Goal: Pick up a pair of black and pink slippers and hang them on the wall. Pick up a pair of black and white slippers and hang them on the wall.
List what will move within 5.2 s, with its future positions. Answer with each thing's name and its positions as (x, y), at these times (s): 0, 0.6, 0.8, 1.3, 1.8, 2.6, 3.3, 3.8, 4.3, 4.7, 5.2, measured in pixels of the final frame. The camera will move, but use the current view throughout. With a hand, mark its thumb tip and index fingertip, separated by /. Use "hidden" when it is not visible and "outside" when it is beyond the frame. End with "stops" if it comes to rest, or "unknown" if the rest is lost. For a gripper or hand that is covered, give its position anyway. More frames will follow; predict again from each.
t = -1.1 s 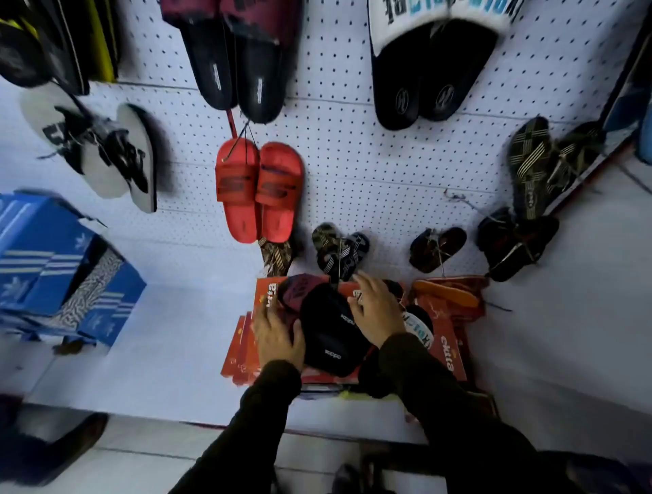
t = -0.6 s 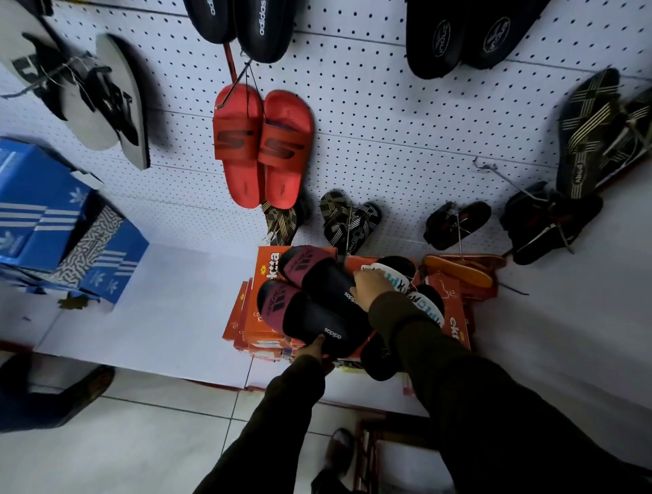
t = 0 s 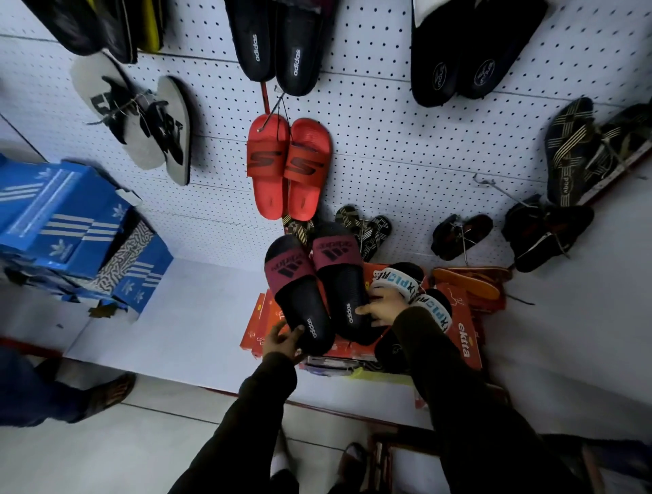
pair of black and pink Adidas slippers: (319, 287) (284, 145) (252, 60) outside outside outside stops
pair of black and white Explore slippers: (412, 309) (412, 309) (412, 309) (412, 309) (412, 309) (399, 313) (406, 319) (425, 240) (494, 73) outside (517, 3)
left hand: (305, 328)/(292, 321) (255, 207)/(240, 188) (225, 146)/(207, 121) (174, 18)/outside (213, 84)/(204, 67) (344, 294)/(344, 287) (372, 326)/(365, 326) (376, 278)/(370, 266) (403, 162)/(392, 145) (444, 49)/(431, 36) (432, 92)/(415, 74)
right hand: (356, 313)/(361, 297) (338, 204)/(352, 179) (324, 144)/(342, 114) (299, 31)/(321, 8) (290, 92)/(314, 75) (414, 318)/(420, 308) (407, 370)/(414, 355) (433, 301)/(447, 275) (506, 170)/(537, 138) (569, 65)/(603, 25) (543, 84)/(570, 61)

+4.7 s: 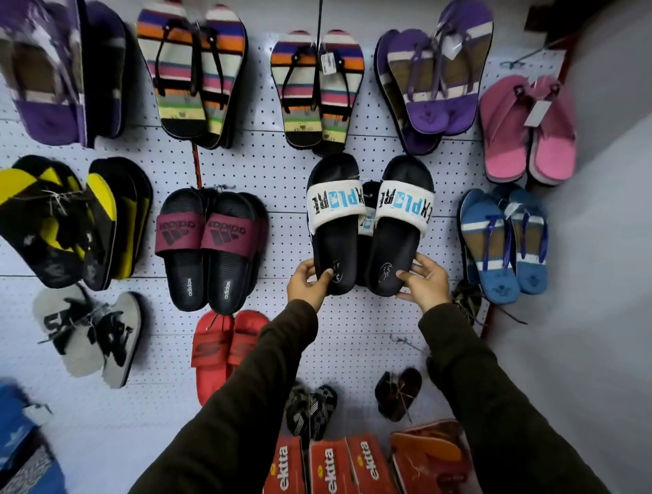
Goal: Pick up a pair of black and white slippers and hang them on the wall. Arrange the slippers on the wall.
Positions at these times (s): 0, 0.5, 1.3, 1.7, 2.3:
pair of black and white Explore slippers: (367, 224) (363, 247) (357, 238) (348, 239) (340, 238)
left hand: (329, 272)/(321, 265) (331, 291)/(319, 281) (349, 254)/(343, 228) (296, 249)/(289, 220) (188, 255)/(182, 230)
right hand: (398, 275)/(408, 254) (393, 282)/(405, 268) (372, 245)/(379, 224) (330, 244)/(334, 227) (216, 261)/(224, 232)

